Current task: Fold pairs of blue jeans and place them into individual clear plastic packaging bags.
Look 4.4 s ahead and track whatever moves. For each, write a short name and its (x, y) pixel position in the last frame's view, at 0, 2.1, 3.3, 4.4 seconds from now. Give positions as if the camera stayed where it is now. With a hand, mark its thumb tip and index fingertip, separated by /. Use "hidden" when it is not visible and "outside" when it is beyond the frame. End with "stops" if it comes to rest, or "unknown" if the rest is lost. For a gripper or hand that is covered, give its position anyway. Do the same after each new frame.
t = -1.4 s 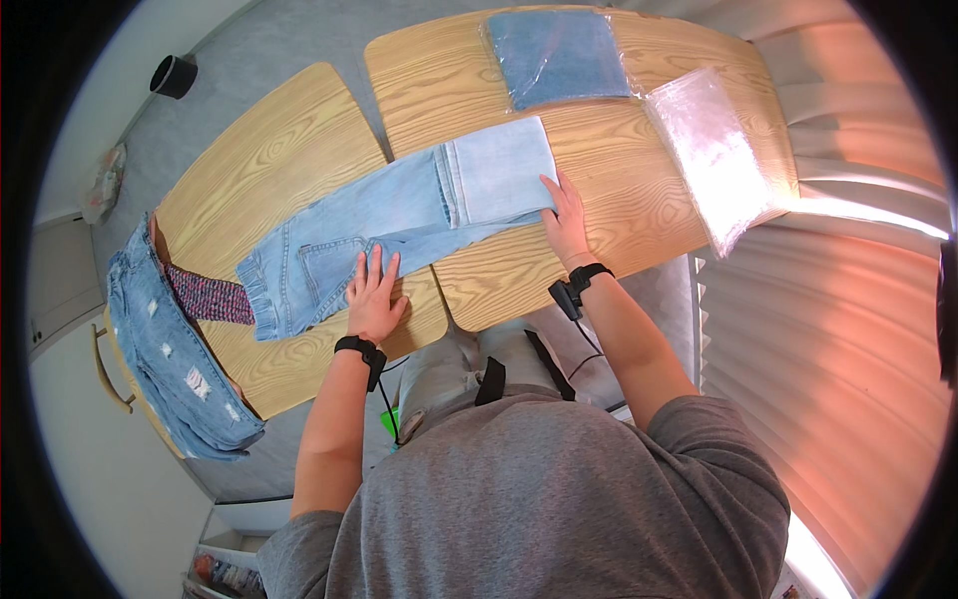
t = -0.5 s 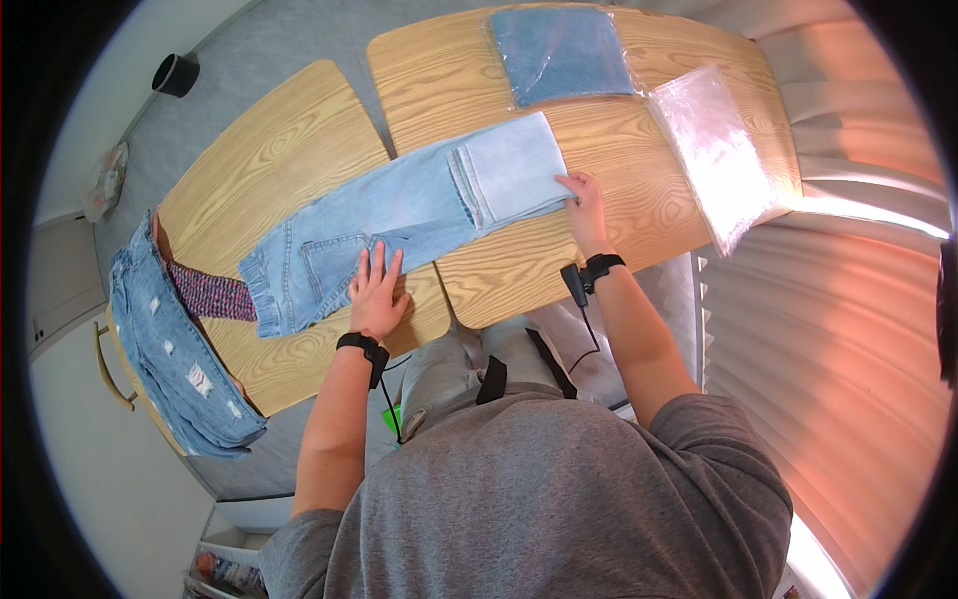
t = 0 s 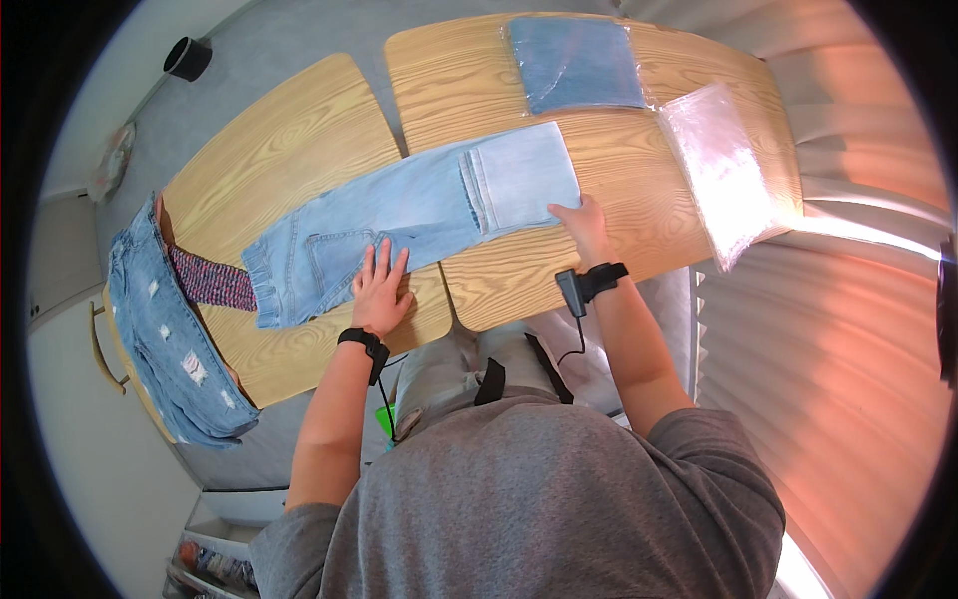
light blue jeans with elastic waistband: (412, 213) (373, 240) (415, 222) (432, 221)
left hand: (405, 297)/(404, 250) (290, 301)/(273, 300) (385, 258)/(388, 235) (410, 263)/(404, 225)
right hand: (558, 202)/(567, 198) (410, 284)/(387, 252) (406, 267)/(403, 244) (470, 209)/(473, 192)

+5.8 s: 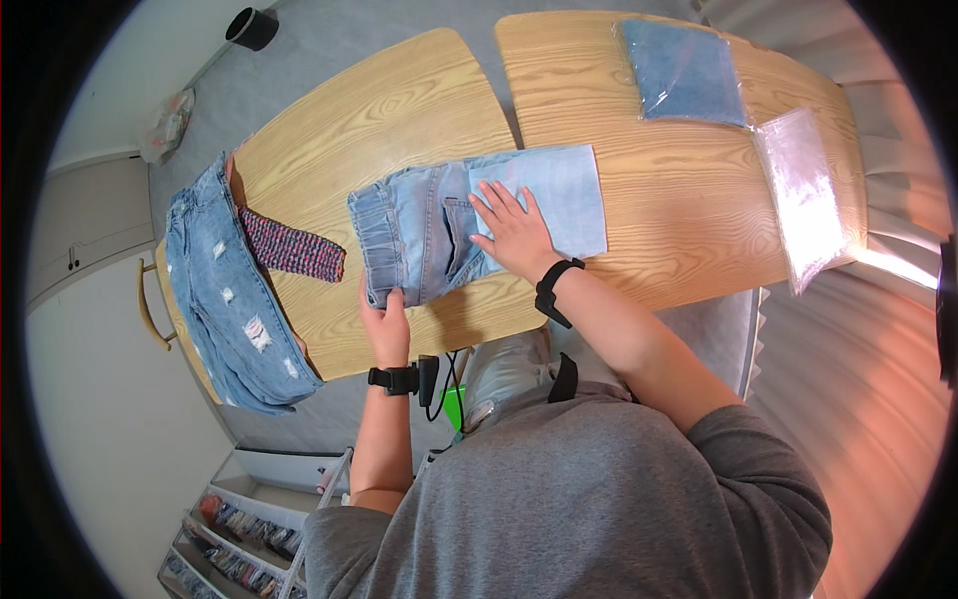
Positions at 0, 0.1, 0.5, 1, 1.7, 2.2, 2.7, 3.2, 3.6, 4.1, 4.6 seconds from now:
light blue jeans with elastic waistband: (476, 217) (479, 217) (528, 205) (508, 213) (513, 208) (538, 201) (548, 203) stops
left hand: (395, 290)/(373, 265) (407, 293)/(384, 264) (559, 267)/(568, 223) (420, 269)/(418, 254) (510, 274)/(511, 242) (518, 271)/(517, 235) (517, 272)/(510, 236) unknown
right hand: (476, 236)/(474, 196) (476, 236)/(474, 196) (493, 253)/(486, 220) (482, 249)/(482, 210) (645, 227)/(646, 175) (699, 201)/(701, 180) (694, 176)/(695, 154) (674, 242)/(686, 209) (666, 237)/(684, 204) (671, 230)/(683, 201) (689, 231)/(685, 209)

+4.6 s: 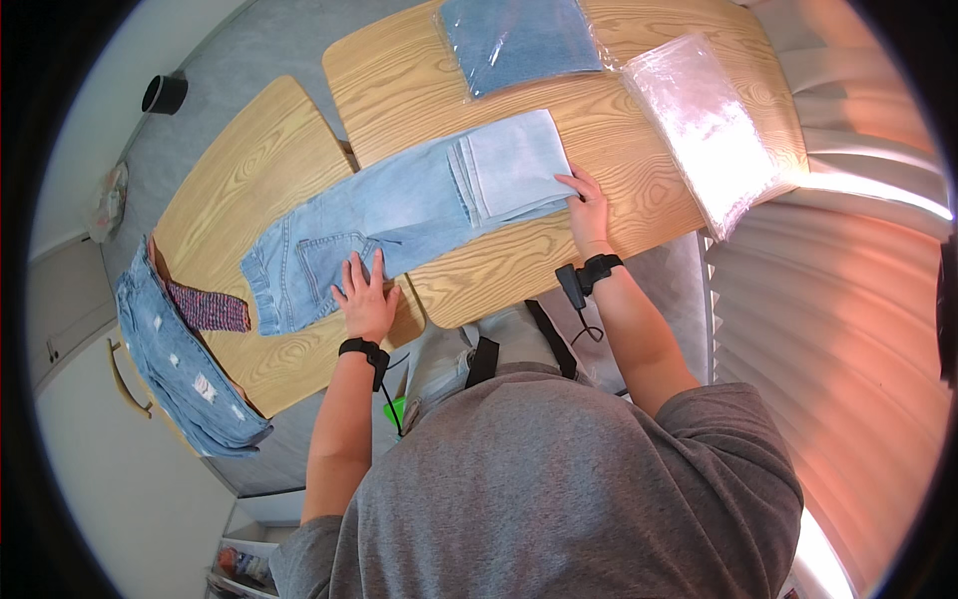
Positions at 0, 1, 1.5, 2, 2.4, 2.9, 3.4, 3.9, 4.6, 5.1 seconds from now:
light blue jeans with elastic waistband: (407, 211) (404, 211) (405, 213) (364, 230) (351, 238) (347, 241) (364, 232) (370, 225) (405, 219) (400, 215)
right hand: (569, 200)/(557, 178) (550, 192)/(574, 166) (549, 192)/(542, 183) (458, 232)/(446, 200) (433, 249)/(402, 238) (418, 265)/(395, 241) unknown

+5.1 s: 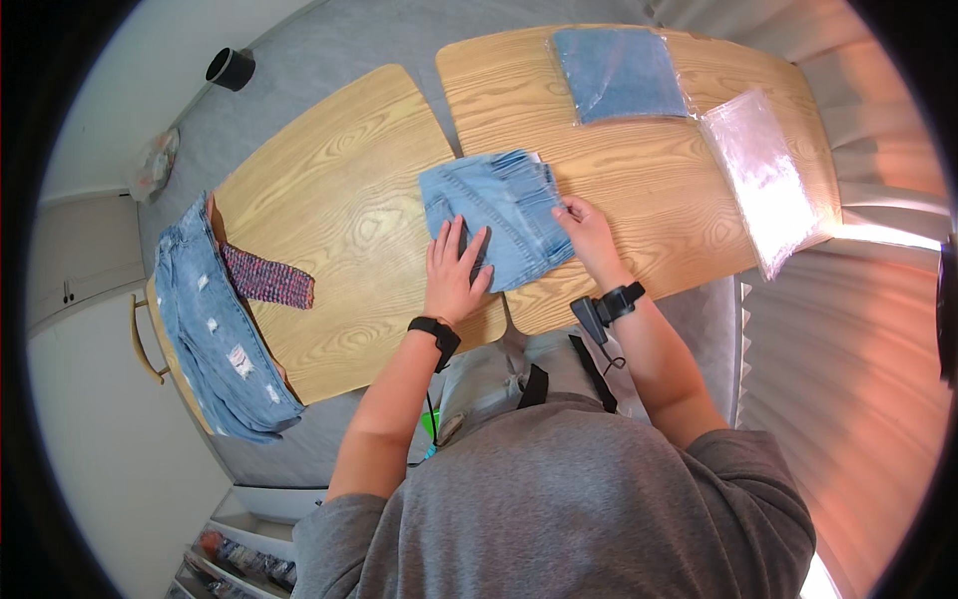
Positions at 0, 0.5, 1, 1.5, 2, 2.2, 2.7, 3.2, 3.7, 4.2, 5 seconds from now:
light blue jeans with elastic waistband: (497, 219) (506, 220) (503, 220) (502, 220) (502, 221) (509, 218) (509, 218) (512, 217) (514, 223) (575, 206) (570, 205)
clear plastic packaging bag: (759, 177) (759, 177) (759, 177) (759, 171) (740, 154) (656, 123) (378, 205) (367, 232) (345, 237) (351, 242) (351, 242)
right hand: (550, 214)/(549, 211) (565, 207)/(565, 209) (610, 186)/(621, 176) (740, 204)/(739, 210) (724, 164)/(720, 165) (619, 172)/(615, 175) (364, 283)/(359, 267) (547, 221)/(565, 217) (547, 242)/(548, 218) (605, 284)/(597, 276) (599, 193)/(603, 195)

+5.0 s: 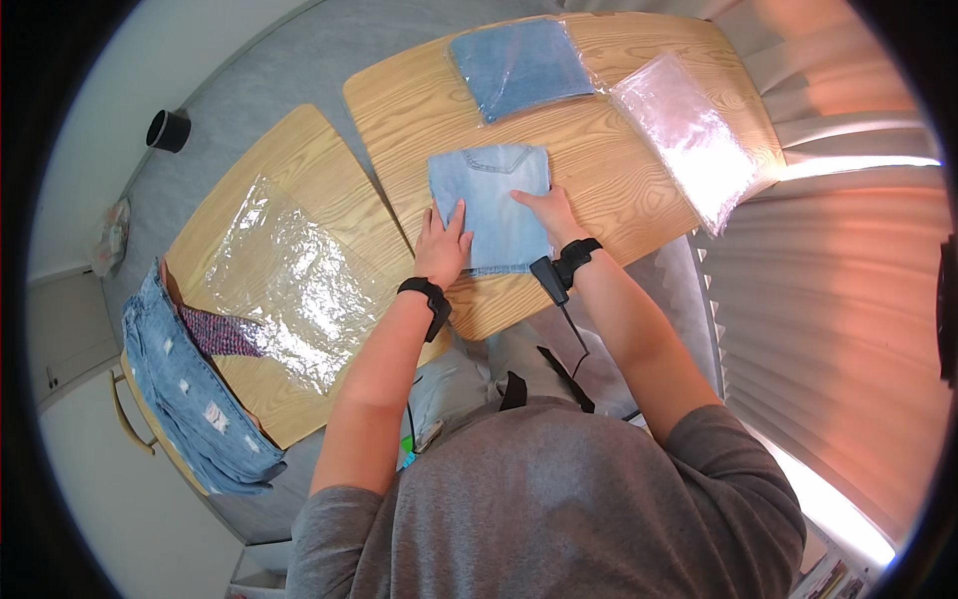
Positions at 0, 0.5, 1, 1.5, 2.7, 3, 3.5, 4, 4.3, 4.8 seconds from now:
light blue jeans with elastic waistband: (493, 207) (496, 228) (512, 236) (392, 354) (371, 319) (353, 327) (339, 332) (299, 320) (267, 297) (253, 282)
clear plastic packaging bag: (292, 282) (292, 282) (293, 284) (290, 284) (293, 282) (290, 289) (289, 309) (305, 272) (317, 283) (318, 277)
left hand: (467, 235)/(459, 201) (463, 252)/(458, 217) (358, 360)/(346, 334) (353, 365)/(338, 341) (344, 360)/(330, 331) (347, 360)/(322, 336) (413, 408)/(414, 393) (408, 348)/(387, 330) (422, 381)/(392, 356) (423, 384)/(397, 360)
right hand: (518, 188)/(526, 189) (527, 215)/(516, 210) (554, 226)/(548, 200) (468, 318)/(460, 277) (413, 295)/(410, 287) (408, 286)/(403, 284) (400, 308)/(393, 299) (364, 309)/(356, 300) (325, 287)/(320, 275) (306, 276)/(308, 270)

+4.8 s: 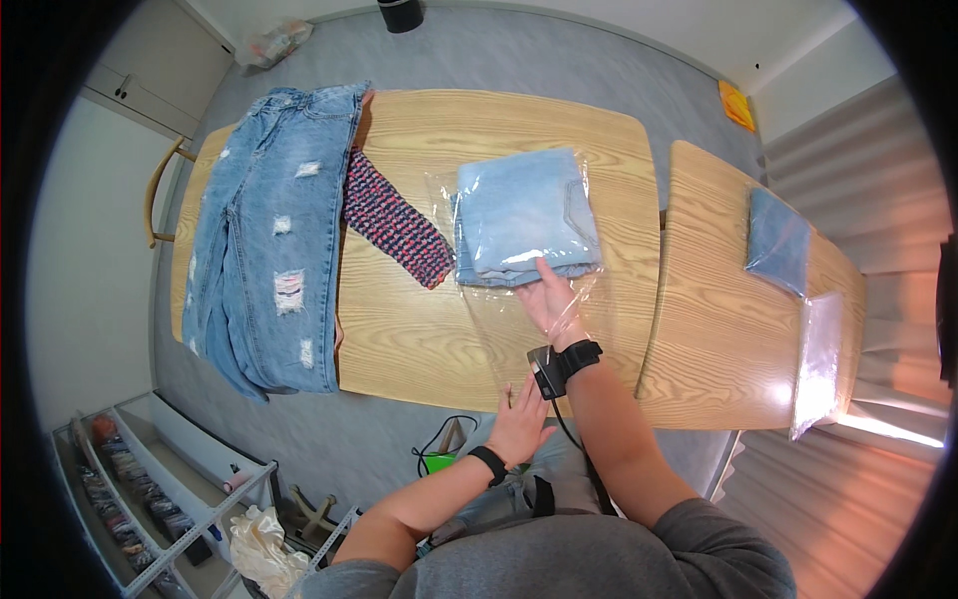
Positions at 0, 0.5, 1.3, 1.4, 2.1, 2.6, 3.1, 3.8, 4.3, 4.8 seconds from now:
light blue jeans with elastic waistband: (525, 217) (569, 303) (569, 303) (569, 303) (569, 303) (569, 303) (569, 303) (569, 303) (552, 290) (537, 278)
clear plastic packaging bag: (525, 262) (537, 272) (536, 304) (536, 303) (530, 295) (529, 283) (526, 283) (519, 280) stops
left hand: (549, 429)/(543, 392) (466, 344)/(454, 329) (443, 323)/(442, 314) (435, 342)/(452, 316) (444, 333)/(449, 340) (439, 307)/(444, 333) (437, 309)/(442, 334) (437, 315)/(444, 335) (461, 335)/(459, 321) (514, 305)/(507, 259)
right hand: (537, 255)/(526, 249) (640, 312)/(631, 319) (627, 334)/(626, 324) (622, 349)/(614, 324) (613, 334)/(602, 334) (624, 308)/(613, 316) (611, 293)/(606, 299) (585, 311)/(598, 293) unknown

